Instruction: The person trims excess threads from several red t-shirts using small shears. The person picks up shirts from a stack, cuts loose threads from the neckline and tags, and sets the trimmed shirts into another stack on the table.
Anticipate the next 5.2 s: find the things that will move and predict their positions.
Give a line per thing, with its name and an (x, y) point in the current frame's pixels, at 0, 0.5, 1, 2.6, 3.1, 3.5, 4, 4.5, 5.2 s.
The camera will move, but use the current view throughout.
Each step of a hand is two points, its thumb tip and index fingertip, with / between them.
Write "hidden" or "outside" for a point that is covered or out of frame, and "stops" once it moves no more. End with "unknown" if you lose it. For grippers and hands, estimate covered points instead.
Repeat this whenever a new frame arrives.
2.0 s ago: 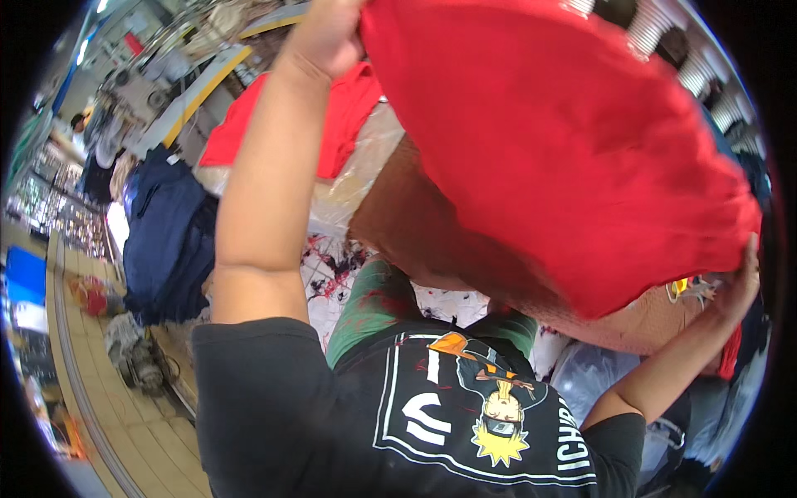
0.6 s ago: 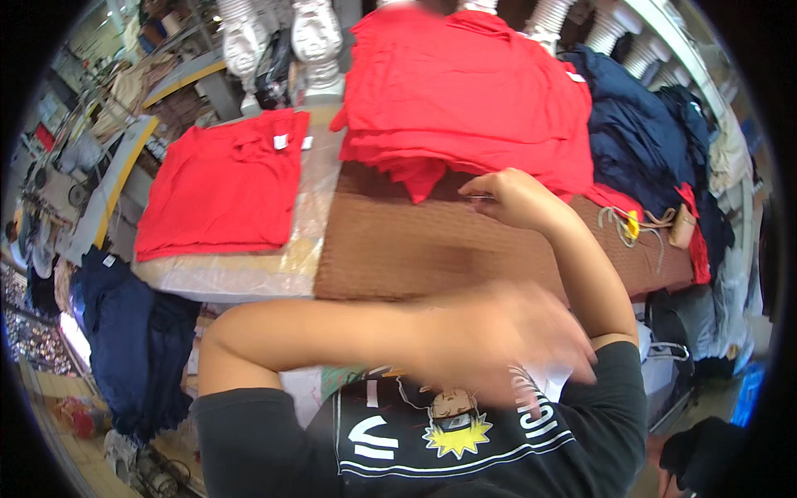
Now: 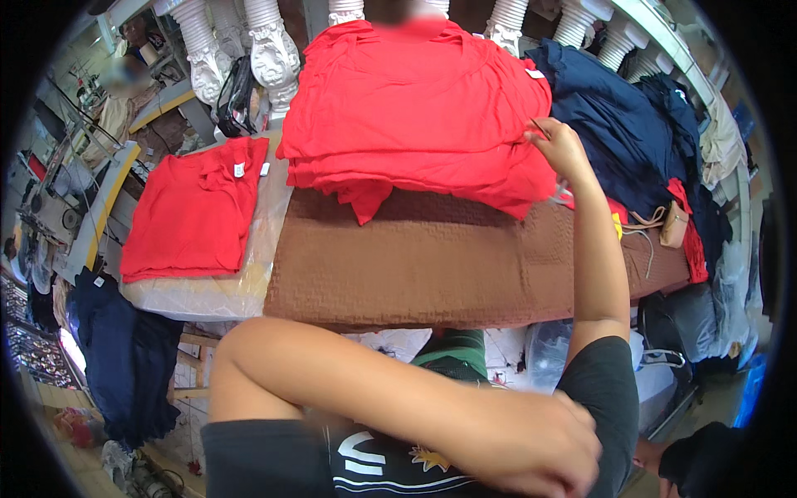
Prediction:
red t-shirt: (417, 93) (416, 98) (429, 75) (561, 176) (475, 204) (429, 220) (450, 237) (438, 243) (414, 245)
small thread snips: (538, 129) (524, 116) hidden hidden hidden hidden (627, 264) (574, 282) (506, 316)
left hand: outside/(574, 491) (320, 116)/(289, 103) (304, 103)/(292, 93) (570, 226)/(557, 219) unknown
right hand: (527, 134)/(532, 123) (506, 121)/(520, 105) (538, 109)/(542, 109) unknown

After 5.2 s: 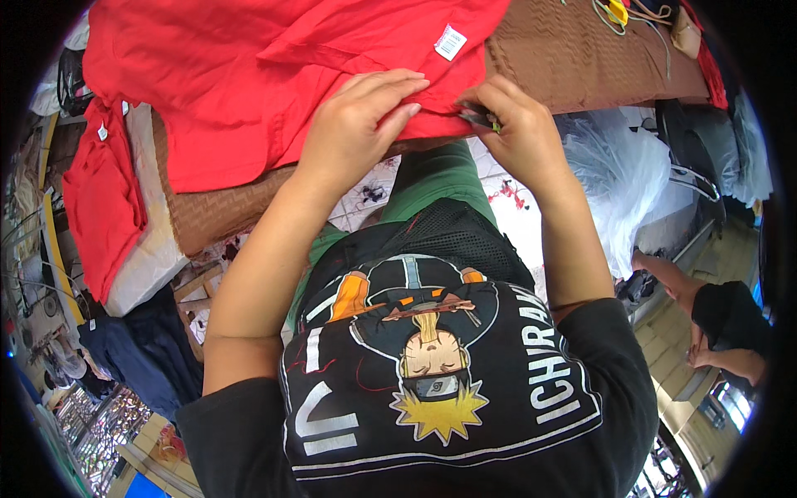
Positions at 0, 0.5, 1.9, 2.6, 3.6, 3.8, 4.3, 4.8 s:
red t-shirt: (280, 68) (291, 69) (291, 67) (245, 58) (302, 64) (302, 63) (283, 55) (289, 49)
small thread snips: (482, 118) (491, 100) (466, 111) (475, 120) (471, 119) (467, 111) (534, 119) (513, 103)
left hand: (407, 106)/(414, 78) (423, 112)/(426, 95) (434, 92)/(423, 84) (382, 68)/(383, 73) (430, 111)/(427, 102) (433, 127)/(424, 132) (387, 82)/(393, 64) (440, 76)/(453, 57)
right hand: (479, 122)/(470, 100) (482, 109)/(480, 86) (464, 115)/(461, 102) (462, 134)/(472, 105) (463, 122)/(465, 107) (466, 121)/(469, 104) (497, 111)/(498, 101) (483, 90)/(483, 93)

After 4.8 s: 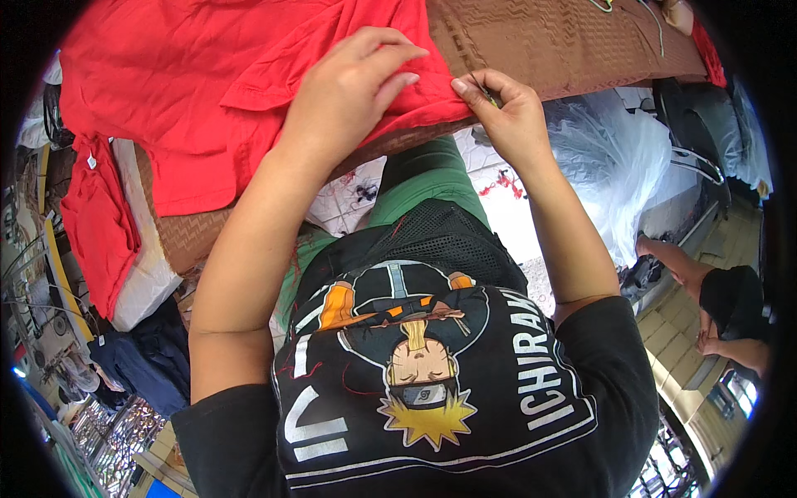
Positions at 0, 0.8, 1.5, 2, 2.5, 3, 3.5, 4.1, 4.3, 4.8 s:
small thread snips: (489, 95) (488, 91) (451, 88) (433, 89) (416, 89) (426, 90) (420, 82) (436, 183) (438, 188) (409, 137)
left hand: (402, 75)/(414, 53) (384, 111)/(386, 113) (408, 78)/(401, 64) (391, 68)/(382, 68) (395, 69)/(384, 68) (387, 63)/(385, 65) (393, 67)/(391, 80) (310, 124)/(323, 99) (302, 142)/(312, 120) (327, 127)/(330, 89)
right hand: (454, 84)/(458, 85) (462, 81)/(468, 76) (440, 92)/(438, 74) (430, 94)/(424, 81) (427, 99)/(428, 93) (428, 95)/(425, 85) (422, 87)/(419, 74) (430, 183)/(425, 163) (413, 203)/(412, 173) (402, 131)/(383, 73)

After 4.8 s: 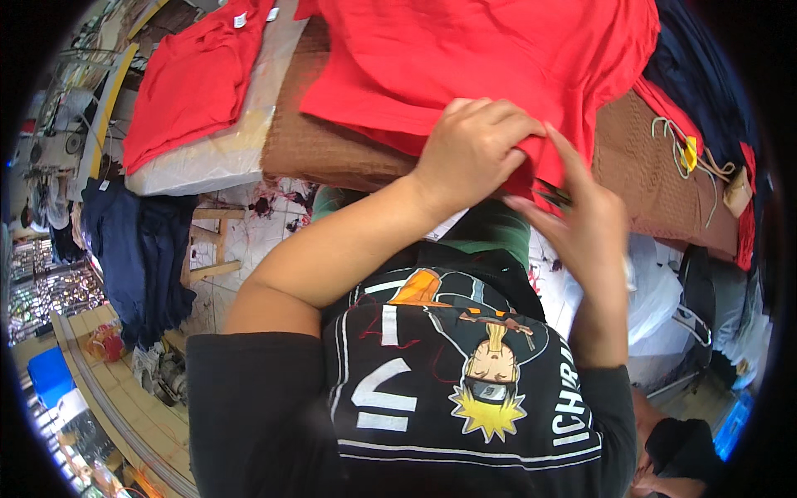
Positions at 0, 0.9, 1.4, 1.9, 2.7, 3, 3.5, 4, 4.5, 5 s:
red t-shirt: (473, 56) (469, 96) (482, 88) (482, 92) (471, 103) (471, 103) (471, 103) (471, 103) (488, 61) (472, 77)
small thread snips: (555, 195) (630, 154) (424, 126) (412, 131) (560, 111) (622, 164) (655, 190) (724, 163) (479, 151) (599, 120)
left hand: (508, 152)/(533, 133) (351, 152)/(355, 139) (384, 140)/(381, 130) (378, 126)/(382, 127) (441, 466)/(510, 429) (385, 431)/(470, 448) (538, 328)/(522, 307) (510, 261)/(515, 232) (381, 126)/(378, 108) (313, 101)/(331, 96)
right hand: (552, 189)/(566, 147) (603, 144)/(603, 125) (417, 134)/(417, 117) (418, 138)/(414, 125) (542, 111)/(545, 86) (610, 157)/(620, 138) (643, 185)/(655, 167) (701, 146)/(705, 127) (479, 151)/(476, 123) (548, 111)/(555, 131)

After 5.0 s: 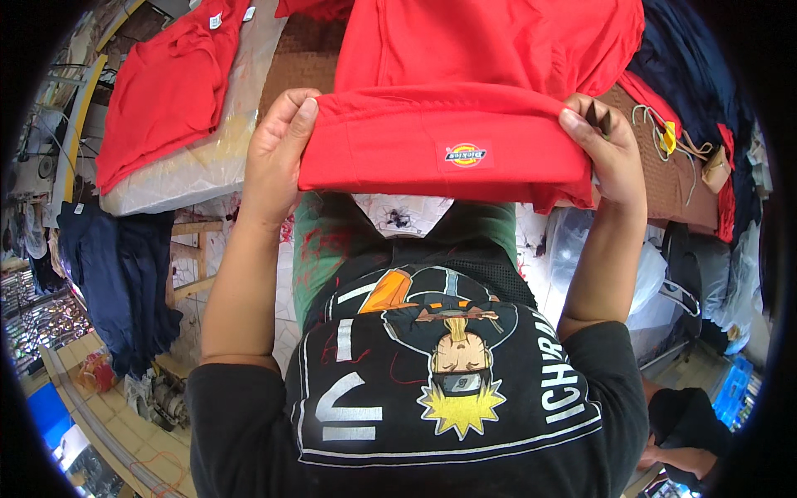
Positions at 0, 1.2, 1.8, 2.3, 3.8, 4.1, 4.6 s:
red t-shirt: (467, 75) (483, 77) (494, 76) (482, 76) (476, 34) outside outside
small thread snips: (596, 118) (440, 117) (450, 104) (452, 115) (537, 88) (672, 101) (624, 25)
left hand: (306, 104)/(324, 98) (394, 102)/(391, 95) (417, 135)/(424, 124) (399, 111)/(401, 105) (363, 83)/(357, 72) (111, 63)/(114, 62) (384, 130)/(379, 91)
right hand: (548, 111)/(553, 128) (434, 123)/(430, 110) (442, 111)/(439, 95) (444, 122)/(437, 107) (528, 93)/(530, 66) (661, 74)/(668, 66) (609, 12)/(619, 12)

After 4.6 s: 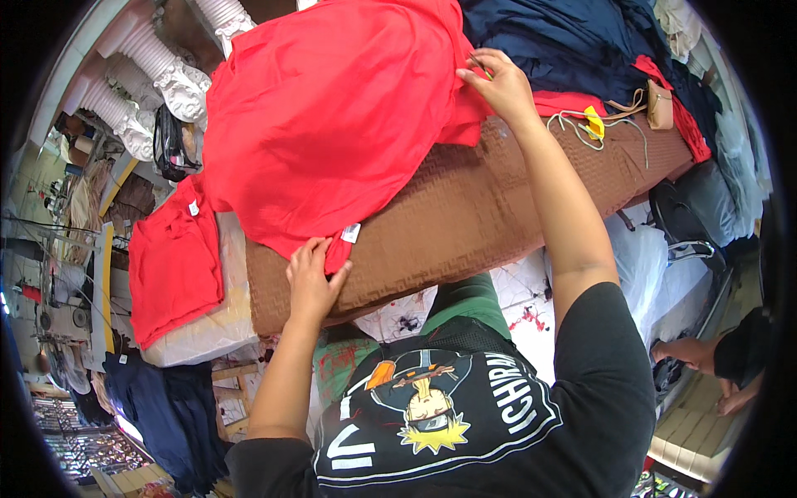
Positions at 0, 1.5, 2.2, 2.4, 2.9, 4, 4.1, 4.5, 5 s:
red t-shirt: (334, 124) (345, 224) (339, 223) (337, 226) (338, 230) (338, 230) (337, 230) (339, 225) (330, 221)
small thread snips: (479, 67) (482, 234) (468, 216) (470, 226) (455, 261) (441, 262) (439, 261) (458, 243) (450, 203)
left hand: (343, 268)/(326, 240) (377, 331)/(373, 323) (417, 253)/(413, 244) (418, 270)/(417, 262) (426, 284)/(427, 275) (426, 284)/(427, 275) (426, 284)/(427, 275) (419, 267)/(419, 260) (400, 224)/(409, 224)
right hand: (459, 68)/(472, 57) (461, 236)/(464, 230) (447, 222)/(452, 216) (451, 229)/(458, 220) (454, 266)/(455, 255) (447, 268)/(447, 256) (447, 268)/(447, 256) (450, 251)/(451, 235) (434, 221)/(432, 212)

